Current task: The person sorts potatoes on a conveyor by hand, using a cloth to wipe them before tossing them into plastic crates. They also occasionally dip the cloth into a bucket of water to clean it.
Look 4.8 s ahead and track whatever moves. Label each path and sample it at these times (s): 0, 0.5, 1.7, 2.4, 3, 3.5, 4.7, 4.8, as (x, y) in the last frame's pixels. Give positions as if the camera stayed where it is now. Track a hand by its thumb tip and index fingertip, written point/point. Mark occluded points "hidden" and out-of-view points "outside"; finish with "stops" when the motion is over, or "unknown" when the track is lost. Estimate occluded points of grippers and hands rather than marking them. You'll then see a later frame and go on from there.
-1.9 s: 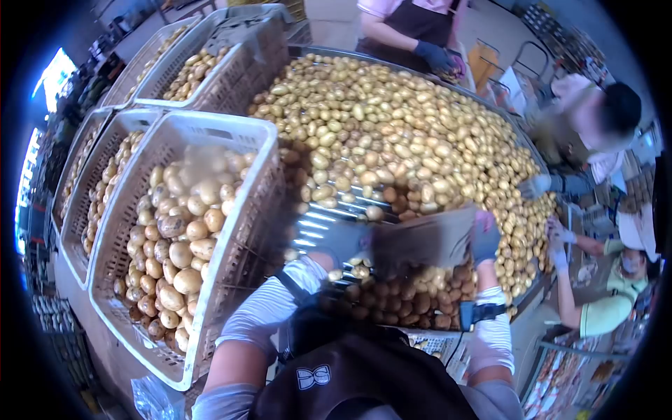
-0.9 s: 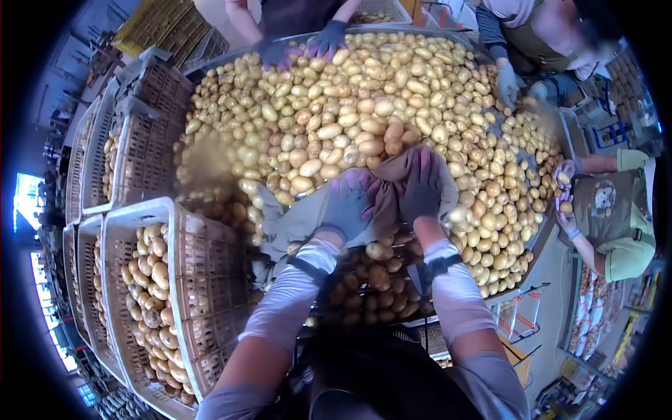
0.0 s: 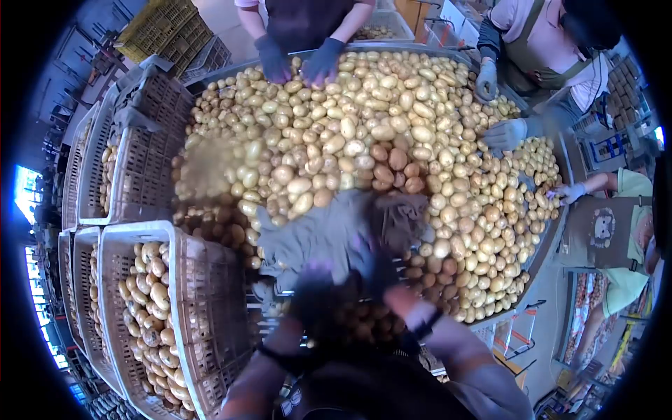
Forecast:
grey-brown cloth: (341, 231) (343, 216) (345, 334) (345, 250) (333, 271) (335, 286) (309, 162) (313, 156)
left hand: (334, 283)/(331, 266) (329, 232)/(323, 203) (307, 355)/(298, 352) (333, 241)/(331, 217) (314, 280)/(315, 257) (334, 335)/(343, 315) (276, 176)/(262, 154) (285, 169)/(271, 149)
right hand: (353, 268)/(350, 247) (348, 213)/(348, 198) (410, 342)/(412, 334) (363, 256)/(363, 229) (349, 284)/(344, 274) (367, 322)/(363, 306) (330, 140)/(332, 116) (327, 137)/(329, 111)

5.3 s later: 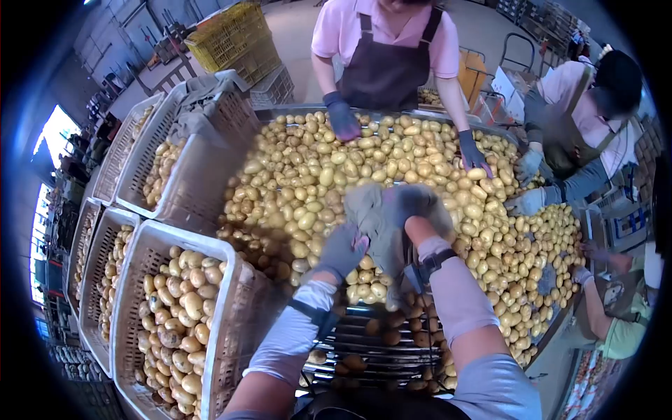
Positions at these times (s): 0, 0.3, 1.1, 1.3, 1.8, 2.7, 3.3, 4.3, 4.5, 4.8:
grey-brown cloth: (388, 223) (379, 287) (384, 247) (384, 259) (366, 287) (399, 371) outside (288, 414) outside outside
left hand: (366, 237)/(358, 227) (365, 323)/(353, 316) (376, 263)/(365, 236) (372, 282)/(365, 258) (354, 310)/(346, 292) (276, 350)/(281, 341) (422, 384)/(443, 361) (268, 411)/(268, 393) outside/(299, 413) outside
right hand: (391, 196)/(395, 200) (372, 277)/(375, 273) (377, 248)/(383, 220) (383, 263)/(382, 240) (371, 284)/(370, 264) (509, 355)/(525, 337) unknown

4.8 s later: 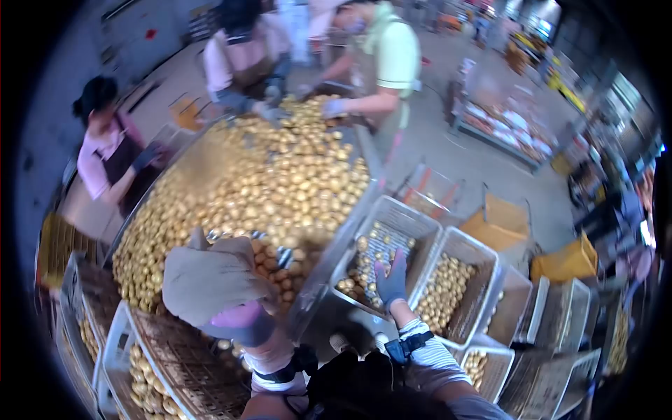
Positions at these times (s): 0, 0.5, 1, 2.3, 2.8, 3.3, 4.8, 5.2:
grey-brown cloth: (212, 278) (448, 342) outside outside (376, 413) outside outside outside
left hand: (225, 248)/(212, 233) (444, 351)/(446, 340) (465, 412)/(471, 408) outside outside outside outside outside
right hand: (377, 262)/(398, 246) (445, 361)/(462, 341) outside outside (383, 409)/(380, 407) outside outside outside

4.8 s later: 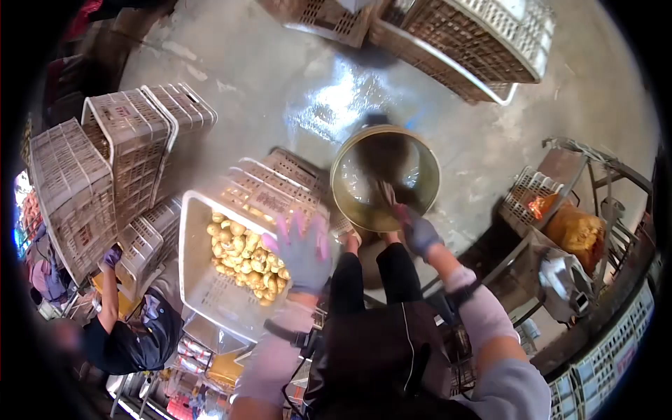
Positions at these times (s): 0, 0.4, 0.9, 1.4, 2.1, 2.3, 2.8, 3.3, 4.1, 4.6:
grey-brown cloth: (388, 197) (425, 329) (439, 233) (438, 285) (418, 274) (422, 279) (410, 241) (441, 250) (507, 349) (438, 307)
left hand: (327, 235)/(319, 214) (420, 267)/(432, 238) (403, 250)/(398, 235) (437, 340)/(443, 311) (361, 216)/(374, 206) (390, 226)/(415, 215) (417, 207)/(417, 195) (421, 194)/(405, 171) (443, 281)/(477, 246) (425, 236)/(397, 198)
right hand: (402, 216)/(400, 204) outside/(456, 417) (501, 288)/(499, 267) (441, 205)/(405, 221) (441, 310)/(422, 279) (436, 298)/(444, 267) (412, 288)/(428, 229) (467, 279)/(461, 227) (473, 382)/(484, 348) (428, 383)/(424, 354)

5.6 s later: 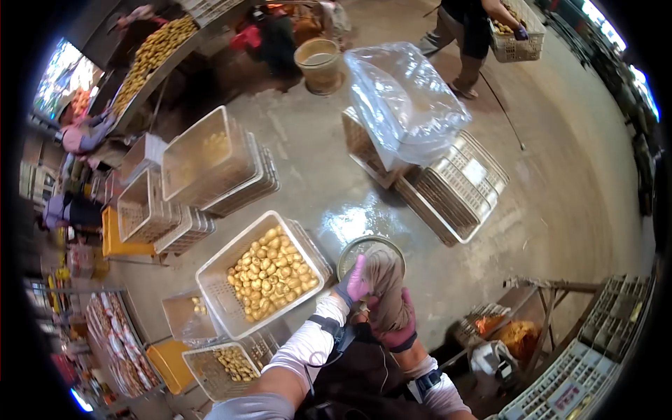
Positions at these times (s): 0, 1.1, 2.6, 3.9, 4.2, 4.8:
grey-brown cloth: (385, 289) (385, 285) (382, 316) outside outside outside
left hand: (361, 253)/(382, 252) (391, 263)/(382, 258) (407, 298)/(408, 296) outside outside outside
right hand: (408, 286)/(383, 280) (375, 297)/(393, 280) (379, 337)/(375, 309) outside outside outside

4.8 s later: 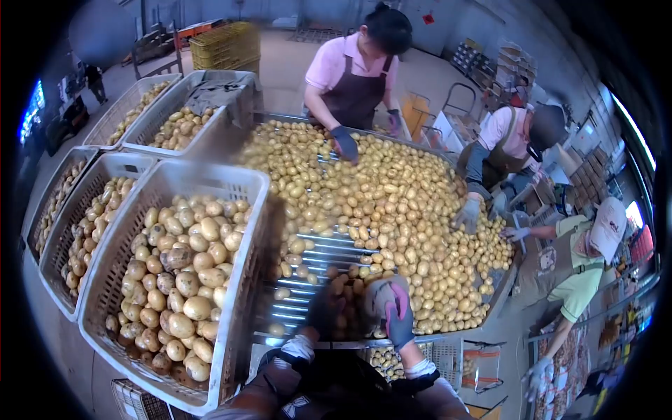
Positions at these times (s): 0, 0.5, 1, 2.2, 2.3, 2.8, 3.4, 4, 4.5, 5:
grey-brown cloth: (382, 299) (357, 266) (349, 277) (434, 272) (440, 258) (390, 239) (382, 239) (376, 236) (363, 235) (366, 234)
left hand: (345, 300)/(333, 285) (332, 285)/(337, 275) (337, 276)/(335, 263) (354, 222)/(335, 205) (376, 193)/(353, 167) (356, 239)/(350, 218) (356, 241)/(352, 220) (359, 240)/(353, 219) (352, 248)/(344, 234) (347, 249)/(339, 239)
right hand: (388, 301)/(397, 284) (414, 281)/(417, 264) (373, 274)/(370, 257) (558, 274)/(569, 273) (555, 250)/(567, 250) (438, 221)/(443, 213) (398, 231)/(403, 218) (407, 196)/(412, 188) (358, 203)/(356, 194) (374, 202)/(373, 193)

